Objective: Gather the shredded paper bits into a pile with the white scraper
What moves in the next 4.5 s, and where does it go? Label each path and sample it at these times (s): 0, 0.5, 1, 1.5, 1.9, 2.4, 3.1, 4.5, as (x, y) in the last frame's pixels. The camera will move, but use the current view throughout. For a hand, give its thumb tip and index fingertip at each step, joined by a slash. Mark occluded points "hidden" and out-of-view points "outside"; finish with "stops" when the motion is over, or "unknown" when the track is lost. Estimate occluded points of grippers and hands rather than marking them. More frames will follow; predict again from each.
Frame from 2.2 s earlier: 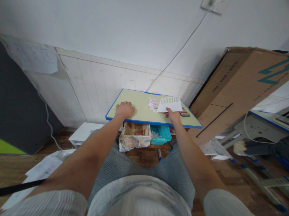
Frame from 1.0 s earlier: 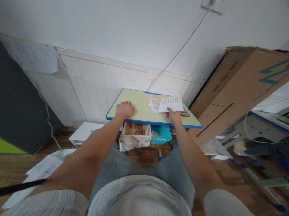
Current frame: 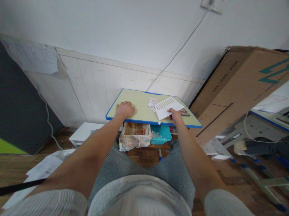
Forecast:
white slotted plastic scraper: (168, 108) (172, 104) (170, 106) (169, 107) (168, 107) (168, 108) (174, 104) (173, 104)

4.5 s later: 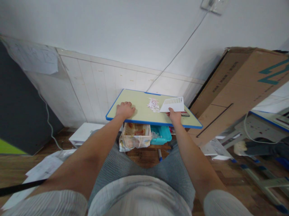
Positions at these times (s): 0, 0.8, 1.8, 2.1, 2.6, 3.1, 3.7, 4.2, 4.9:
white slotted plastic scraper: (173, 104) (173, 105) (172, 106) (171, 107) (168, 109) (168, 109) (172, 105) (171, 106) (169, 107)

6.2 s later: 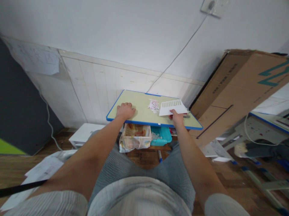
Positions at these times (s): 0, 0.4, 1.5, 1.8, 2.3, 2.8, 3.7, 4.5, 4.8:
white slotted plastic scraper: (173, 107) (172, 108) (168, 105) (166, 107) (166, 109) (166, 112) (166, 108) (171, 99) (173, 103)
pile of shredded paper bits: (154, 106) (154, 107) (151, 103) (150, 102) (150, 101) (153, 102) (151, 102) (152, 104) (152, 105)
left hand: (133, 109)/(131, 107) (133, 108)/(131, 107) (139, 103)/(139, 102) (140, 103)/(139, 102) (140, 104)/(140, 102) (133, 100)/(134, 99) (139, 100)/(139, 98) (140, 100)/(142, 99) (140, 100)/(142, 99)
right hand: (169, 110)/(172, 109) (169, 111)/(172, 109) (163, 107)/(164, 115) (161, 110)/(162, 117) (160, 114)/(161, 117) (159, 117)/(159, 119) (162, 110)/(164, 113) (164, 104)/(165, 109) (166, 106)/(165, 113)

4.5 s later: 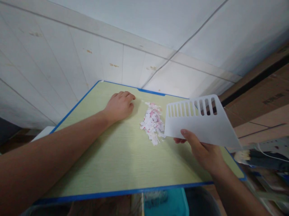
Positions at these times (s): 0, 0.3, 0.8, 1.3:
white slotted plastic scraper: (197, 121) (198, 126) (211, 146) (202, 142)
right hand: (181, 128)/(179, 139) (182, 131)/(178, 142) (187, 148)/(184, 154) (188, 144)/(179, 152)

